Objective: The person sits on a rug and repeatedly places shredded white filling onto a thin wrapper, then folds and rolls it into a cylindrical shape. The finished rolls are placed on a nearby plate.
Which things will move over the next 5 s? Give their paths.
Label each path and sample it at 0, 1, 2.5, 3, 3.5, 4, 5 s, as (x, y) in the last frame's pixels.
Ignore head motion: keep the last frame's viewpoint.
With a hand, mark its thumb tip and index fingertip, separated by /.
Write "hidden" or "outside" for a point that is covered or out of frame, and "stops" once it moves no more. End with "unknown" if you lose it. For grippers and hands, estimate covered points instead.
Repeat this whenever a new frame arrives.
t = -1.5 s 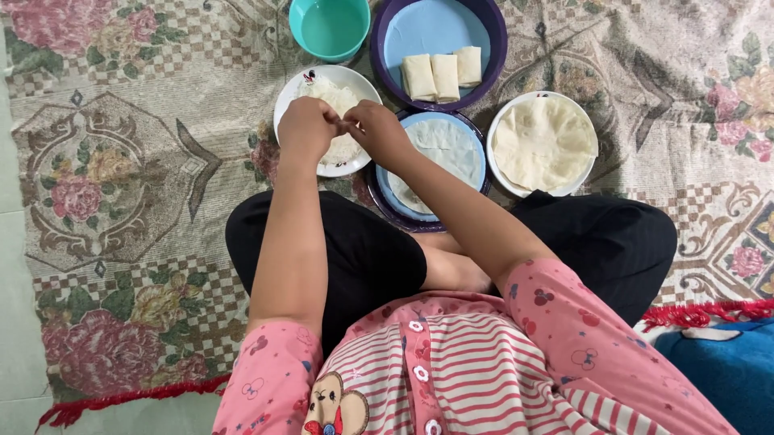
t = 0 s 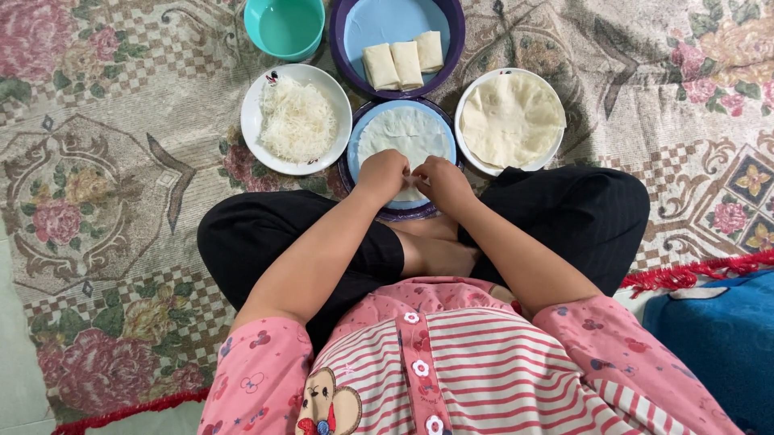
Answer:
small clump of shredded white filling: (409, 181) (403, 181) (403, 182) (403, 183) (402, 180) (402, 184) (393, 188)
left hand: (406, 179)/(404, 181) (391, 174)/(391, 179) (384, 190)/(389, 166) (392, 175)/(399, 174) (389, 192)/(395, 168) (392, 180)/(390, 180) (378, 165)/(383, 173)
right hand: (417, 182)/(414, 177) (412, 185)/(409, 177) (410, 199)/(407, 170) (411, 187)/(412, 178) (413, 185)/(413, 176) (411, 185)/(412, 183) (392, 165)/(392, 159)

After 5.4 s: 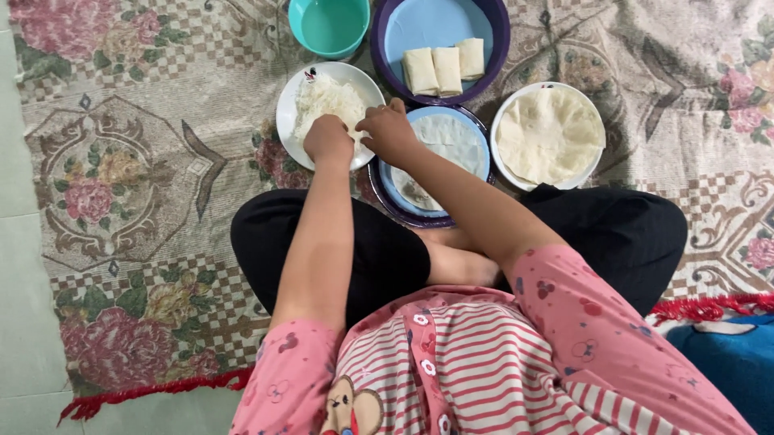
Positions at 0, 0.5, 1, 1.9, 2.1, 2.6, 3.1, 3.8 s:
small clump of shredded white filling: (418, 190) (418, 190) (418, 190) (418, 190) (418, 190) (418, 190) (438, 193) (436, 192)
left hand: (346, 136)/(344, 140) (334, 137)/(334, 143) (341, 115)/(339, 116) (441, 163)/(439, 153) (448, 185)/(445, 176) (438, 193)/(436, 188) (436, 203)/(432, 189) (433, 186)/(429, 183)
right hand: (365, 140)/(361, 133) (353, 144)/(354, 141) (347, 113)/(347, 110) (441, 161)/(441, 156) (448, 181)/(448, 178) (445, 192)/(444, 188) (446, 201)/(446, 192) (446, 206)/(450, 195)

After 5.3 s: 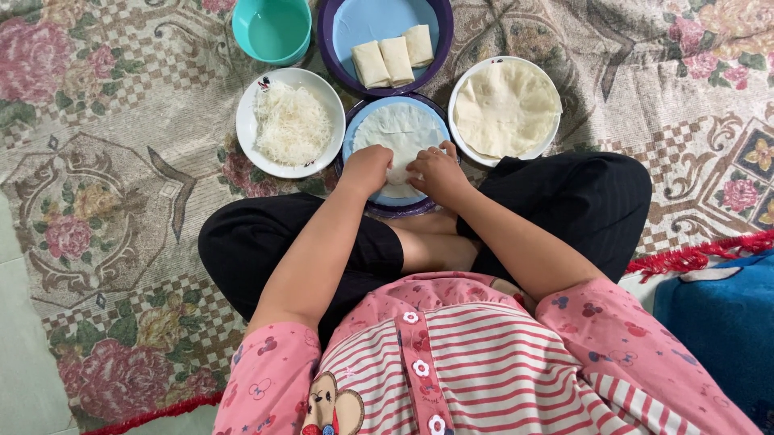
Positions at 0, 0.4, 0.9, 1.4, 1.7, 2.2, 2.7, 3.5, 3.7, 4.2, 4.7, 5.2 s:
small clump of shredded white filling: (399, 175) (398, 177) (398, 178) (398, 180) (396, 179) (393, 182) (393, 182) (393, 182) (393, 182) (393, 182) (406, 190) (404, 186)
left hand: (384, 176)/(387, 168) (388, 175)/(387, 161) (387, 175)/(386, 174) (390, 172)/(387, 177) (389, 169)/(387, 164) (389, 176)/(389, 179) (304, 138)/(305, 133) (307, 130)/(313, 138) (303, 127)/(309, 128) (382, 158)/(382, 154) (401, 186)/(402, 184) (399, 181)/(400, 179)
right hand: (411, 180)/(410, 170) (411, 179)/(409, 167) (410, 175)/(408, 173) (404, 175)/(401, 173) (404, 171)/(405, 168) (403, 174)/(406, 172) (337, 144)/(338, 140) (319, 125)/(325, 123) (314, 121)/(317, 120) (385, 154)/(387, 150) (410, 185)/(409, 183) (415, 191)/(414, 186)

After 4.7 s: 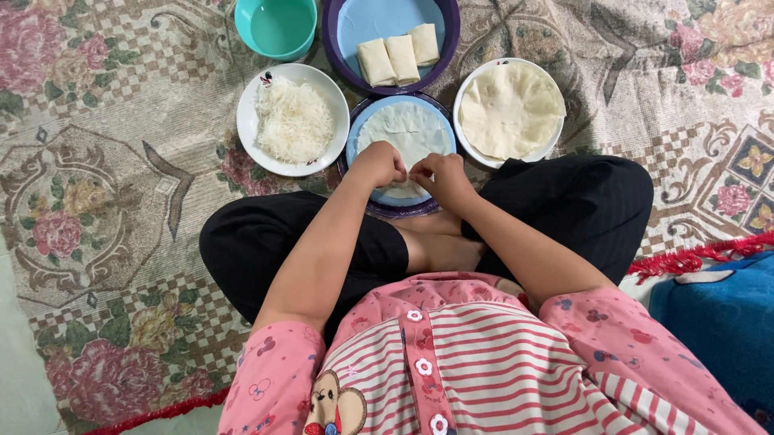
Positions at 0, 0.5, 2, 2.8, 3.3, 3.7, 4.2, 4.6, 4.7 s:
left hand: (403, 178)/(404, 176) (401, 173)/(403, 171) (396, 185)/(400, 162) (373, 168)/(374, 151) (387, 175)/(389, 172) (387, 176)/(390, 175) (382, 164)/(383, 160) (390, 174)/(390, 176) (391, 170)/(392, 172)
right hand: (414, 177)/(413, 175) (418, 183)/(417, 178) (415, 189)/(414, 167) (418, 165)/(416, 157) (405, 176)/(405, 171) (404, 176)/(404, 174) (419, 161)/(416, 157) (404, 179)/(402, 178) (404, 176)/(403, 174)

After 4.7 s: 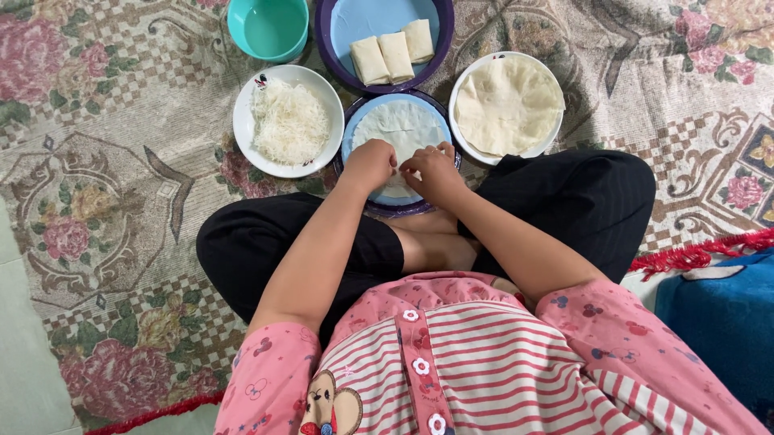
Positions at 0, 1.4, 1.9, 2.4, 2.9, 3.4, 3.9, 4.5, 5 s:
left hand: (393, 169)/(395, 170) (368, 142)/(369, 140) (365, 145)/(365, 143) (303, 132)/(311, 135) (298, 121)/(303, 123) (299, 121)/(308, 123) (288, 120)/(303, 124) (304, 108)/(309, 111) (386, 155)/(388, 156)
right hand: (406, 175)/(405, 172) (418, 149)/(415, 143) (409, 150)/(406, 147) (367, 143)/(366, 138) (322, 122)/(321, 121) (322, 121)/(326, 118) (310, 113)/(312, 112) (310, 108)/(306, 105) (392, 152)/(391, 146)

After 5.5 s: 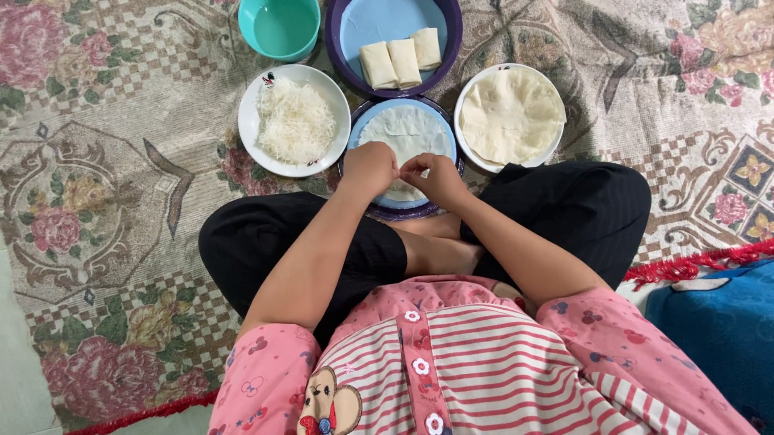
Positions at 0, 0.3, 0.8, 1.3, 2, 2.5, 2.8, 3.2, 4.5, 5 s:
left hand: (393, 170)/(395, 179) (398, 174)/(399, 183) (404, 168)/(404, 179) (398, 185)/(398, 165) (382, 170)/(391, 171) (381, 174)/(387, 172) (394, 186)/(389, 165) (397, 179)/(397, 168) (408, 178)/(393, 157) (419, 185)/(419, 187)
right hand: (401, 176)/(400, 171) (412, 178)/(409, 173) (422, 176)/(418, 172) (417, 182)/(415, 170) (407, 190)/(406, 167) (407, 185)/(406, 168) (407, 185)/(408, 170) (409, 185)/(409, 172) (423, 153)/(420, 137) (429, 142)/(434, 126)

